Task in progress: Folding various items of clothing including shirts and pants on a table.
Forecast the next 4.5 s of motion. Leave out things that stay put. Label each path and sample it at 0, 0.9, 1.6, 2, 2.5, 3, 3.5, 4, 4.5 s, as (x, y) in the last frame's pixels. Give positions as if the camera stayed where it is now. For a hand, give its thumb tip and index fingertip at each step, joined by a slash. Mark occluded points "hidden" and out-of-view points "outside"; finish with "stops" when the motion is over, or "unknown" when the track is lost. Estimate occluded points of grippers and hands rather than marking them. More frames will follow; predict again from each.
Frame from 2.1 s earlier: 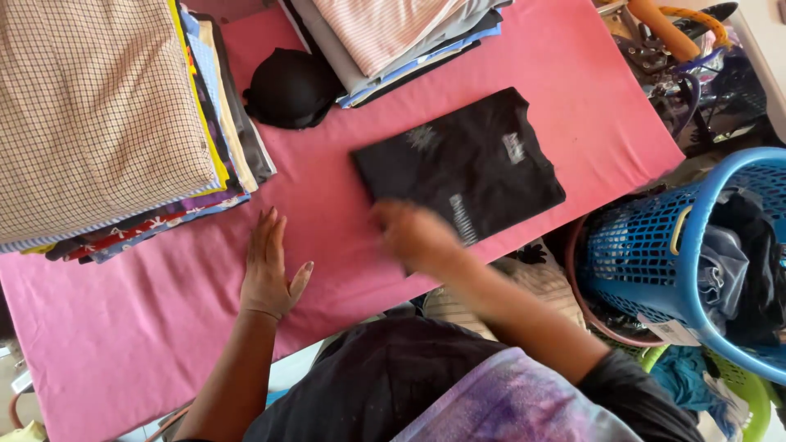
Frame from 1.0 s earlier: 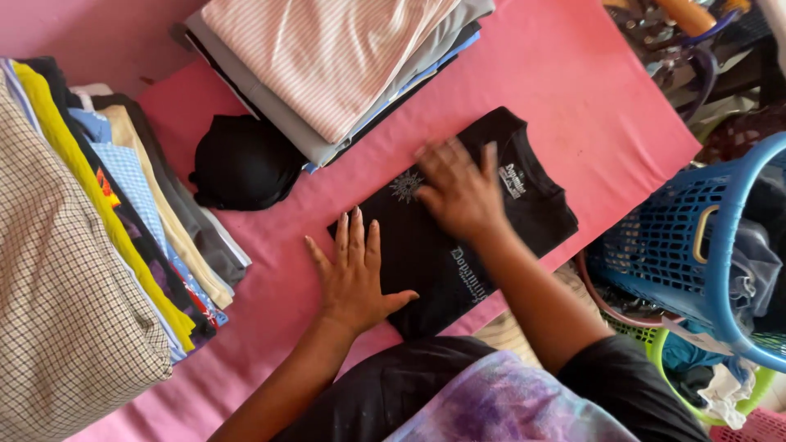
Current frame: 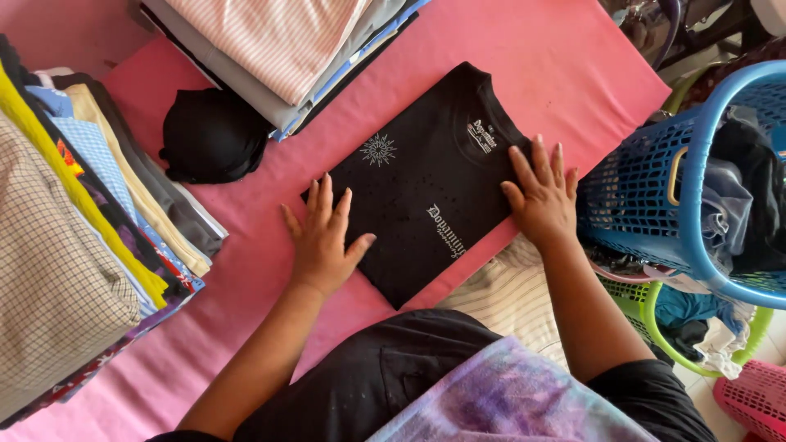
black printed t-shirt: (424, 184) (421, 188) outside outside outside stops
cream striped button-up shirt: (513, 301) (513, 301) (513, 301) (513, 301) (513, 301) (513, 301) (513, 301) (569, 344) (578, 349)
left hand: (370, 236)/(342, 188) (377, 252)/(326, 196) (193, 82)/outside (197, 82)/(104, 49) (288, 162)/(242, 122) (440, 311)/(458, 298) (472, 312)/(470, 289) (470, 298)/(464, 285) (484, 291)/(477, 285)
right hand: (504, 186)/(519, 147) (489, 227)/(467, 231) outside outside (456, 158)/(458, 128) (475, 339)/(485, 315) (552, 422)/(573, 411) outside outside

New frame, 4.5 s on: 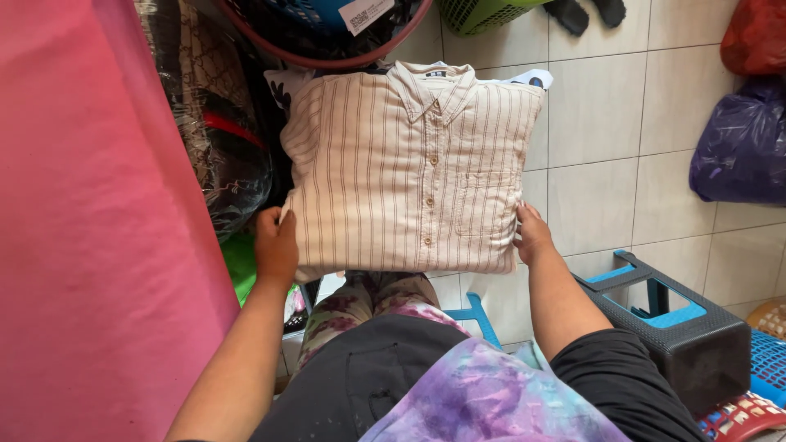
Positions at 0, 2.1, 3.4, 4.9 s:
cream striped button-up shirt: (411, 172) outside (35, 355) hidden
left hand: (291, 214)/(285, 211) outside outside unknown

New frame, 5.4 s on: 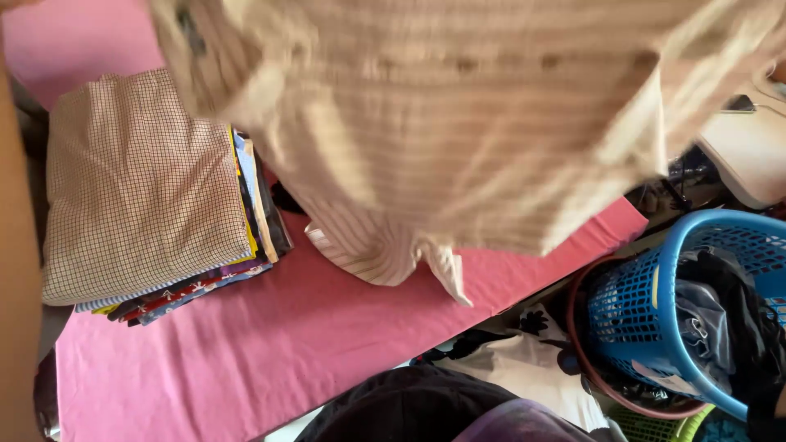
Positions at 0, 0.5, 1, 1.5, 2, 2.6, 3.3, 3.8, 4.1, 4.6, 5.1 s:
cream striped button-up shirt: hidden (391, 82) (400, 222) (396, 221) (384, 228) (373, 224) (390, 225) (400, 230) (404, 230) (404, 227) (397, 224)

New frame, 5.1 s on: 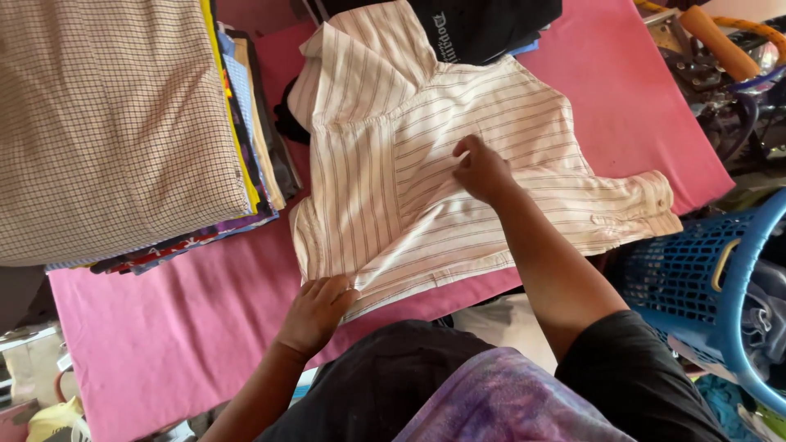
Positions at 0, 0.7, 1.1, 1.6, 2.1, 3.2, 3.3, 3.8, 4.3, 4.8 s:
cream striped button-up shirt: (430, 172) (431, 166) (433, 166) (441, 160) (437, 164) (451, 159) (450, 158) (445, 156) (440, 166) (419, 162)
left hand: (346, 304)/(354, 292) (344, 304)/(352, 295) (332, 285)/(341, 277) (435, 243)/(444, 229) (447, 266)/(451, 210) (441, 271)/(447, 210) (442, 271)/(447, 209) (440, 268)/(448, 205) (372, 184)/(367, 156) (330, 142)/(321, 132)
right hand: (457, 168)/(460, 156) (451, 159)/(462, 149) (488, 207)/(493, 179) (520, 209)/(524, 178) (620, 192)/(653, 187) (607, 203)/(616, 198) (597, 205)/(610, 207) (599, 195)/(606, 197) (584, 161)/(601, 155) (502, 100)/(518, 67)

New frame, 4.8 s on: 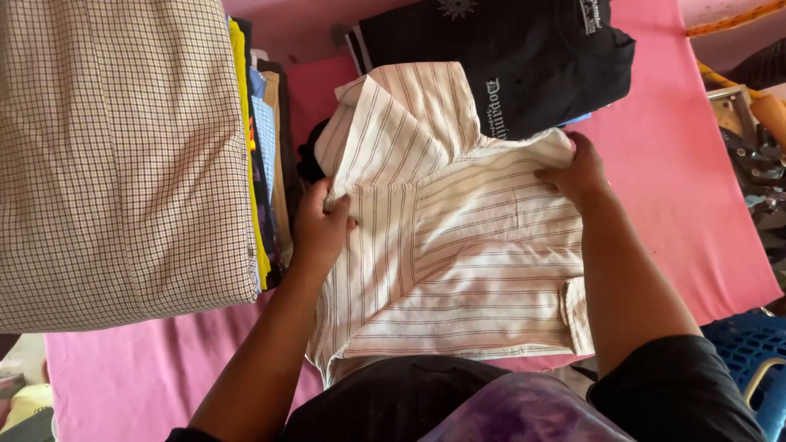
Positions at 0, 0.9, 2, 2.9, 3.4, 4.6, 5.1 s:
cream striped button-up shirt: (442, 233) (456, 300) (446, 305) (452, 319) (471, 328) (485, 329) (487, 307)
left hand: (349, 199)/(341, 184) (326, 302)/(333, 292) (348, 305)/(336, 296) (340, 297)/(335, 289) (332, 291)/(335, 286) (347, 272)/(337, 265) (351, 253)/(336, 242)
right hand: (542, 170)/(565, 136) (573, 334)/(561, 321) (384, 186)/(378, 173) (600, 305)/(601, 277) (717, 394)/(719, 392) outside (697, 263)/(743, 230)

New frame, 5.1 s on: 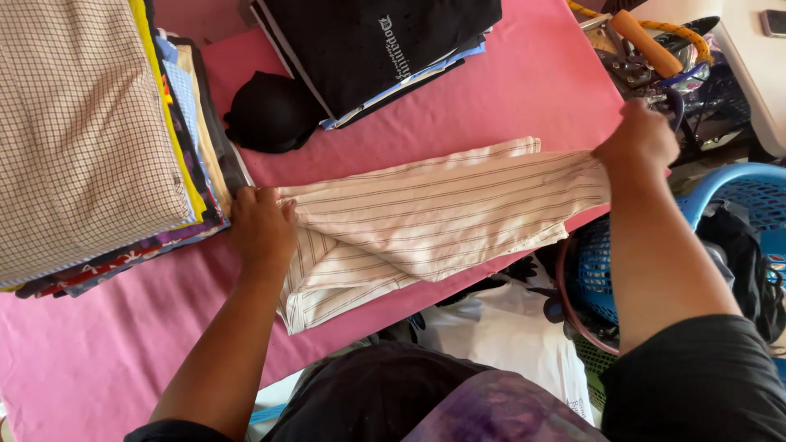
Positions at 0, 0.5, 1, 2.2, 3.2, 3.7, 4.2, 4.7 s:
cream striped button-up shirt: (424, 223) (405, 224) (404, 220) (402, 223) (372, 233) (360, 246) (362, 245) (301, 262)
left hand: (291, 205)/(274, 196) (398, 252)/(395, 207) (386, 220)/(379, 188) (434, 252)/(417, 191) (332, 216)/(389, 216) (329, 254)/(327, 232) (292, 270)/(257, 240) (259, 239)/(330, 221)
right hand: (596, 153)/(623, 116) (480, 157)/(492, 139) (536, 164)/(556, 159) (517, 197)/(535, 194) (362, 285)/(375, 250) (388, 253)/(390, 217) (428, 223)/(448, 201) (333, 327)/(326, 262)

